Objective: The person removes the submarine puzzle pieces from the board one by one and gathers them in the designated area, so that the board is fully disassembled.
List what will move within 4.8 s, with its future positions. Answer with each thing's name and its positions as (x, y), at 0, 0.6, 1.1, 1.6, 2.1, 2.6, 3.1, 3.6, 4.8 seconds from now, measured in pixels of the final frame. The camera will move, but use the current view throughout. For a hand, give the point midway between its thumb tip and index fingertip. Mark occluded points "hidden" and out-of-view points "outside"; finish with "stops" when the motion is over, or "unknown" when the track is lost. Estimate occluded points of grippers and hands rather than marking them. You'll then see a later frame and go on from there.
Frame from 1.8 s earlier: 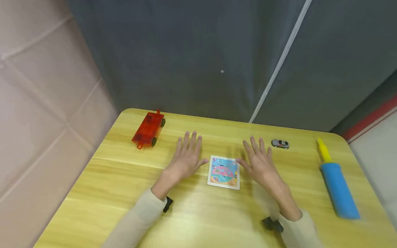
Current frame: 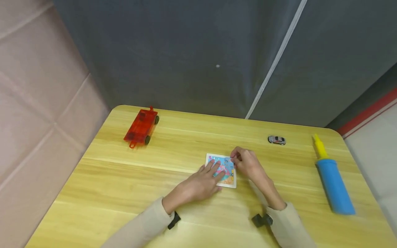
light blue corner puzzle piece: (230, 162) (230, 160) (247, 162) (266, 163) (267, 163) (267, 163) (266, 162) (269, 164) (269, 164)
left hand: (224, 181) (222, 180) (221, 180) (221, 180) (221, 180) (219, 178) stops
right hand: (233, 159) (234, 159) (251, 159) (271, 161) (273, 163) (270, 161) (271, 163) (237, 160) (227, 161)

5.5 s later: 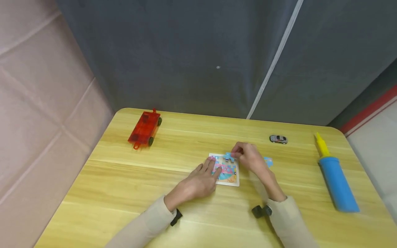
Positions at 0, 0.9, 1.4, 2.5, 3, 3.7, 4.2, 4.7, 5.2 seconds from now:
blue edge puzzle piece: (229, 156) (256, 160) stops
blue and pink corner puzzle piece: (216, 158) (216, 158) (216, 158) (216, 158) (215, 159) (215, 159) (215, 159) (229, 158) (244, 158)
right hand: (233, 156) (261, 160) (261, 160) (223, 157) (221, 160) (220, 157) (219, 157) (232, 156) (249, 157)

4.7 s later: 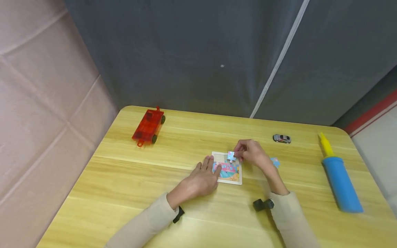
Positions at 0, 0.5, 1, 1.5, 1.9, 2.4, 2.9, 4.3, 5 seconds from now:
blue and pink corner puzzle piece: (231, 156) (247, 157) stops
left hand: (219, 174) (220, 173) (220, 173) (219, 173) (223, 176) (228, 180) (227, 179) (229, 183) (230, 184)
right hand: (235, 155) (252, 156) (252, 155) (253, 155) (251, 155) (238, 165) stops

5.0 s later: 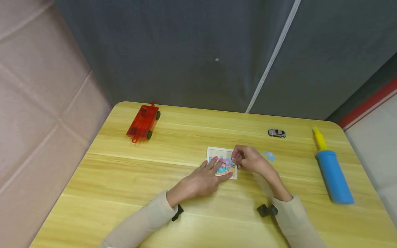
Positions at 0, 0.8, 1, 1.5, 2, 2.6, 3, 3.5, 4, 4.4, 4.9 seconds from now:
pink and blue edge puzzle piece: (231, 163) (272, 168) stops
pink puzzle piece: (224, 163) (224, 163) (224, 163) (224, 163) (224, 163) (224, 163) (221, 162) (220, 161) (221, 162) (227, 160) (252, 164)
left hand: (225, 180) (226, 179) (226, 180) (225, 177) (226, 177) (220, 178) stops
right hand: (234, 161) (277, 165) (279, 166) (282, 166) unknown

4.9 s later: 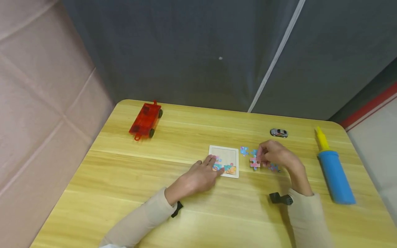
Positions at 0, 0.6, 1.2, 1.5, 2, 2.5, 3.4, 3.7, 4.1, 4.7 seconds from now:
blue and lilac edge puzzle piece: (218, 159) (218, 159) (218, 159) (218, 159) (216, 160) (215, 160) (245, 164) stops
right hand: (262, 161) (264, 165) (253, 159) (225, 154) (220, 159) (219, 158) (252, 162) (249, 162) (249, 160) (234, 164)

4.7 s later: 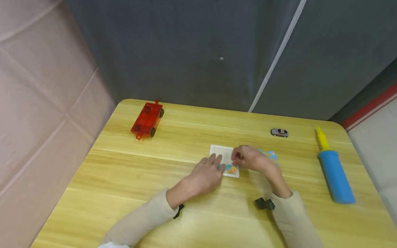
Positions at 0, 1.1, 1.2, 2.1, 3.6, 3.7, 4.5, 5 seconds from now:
orange corner puzzle piece: (233, 169) (233, 169) (234, 168) (260, 174) (278, 180) stops
right hand: (234, 163) (234, 164) (235, 163) (262, 170) (281, 174) (273, 171) (226, 169) (226, 169)

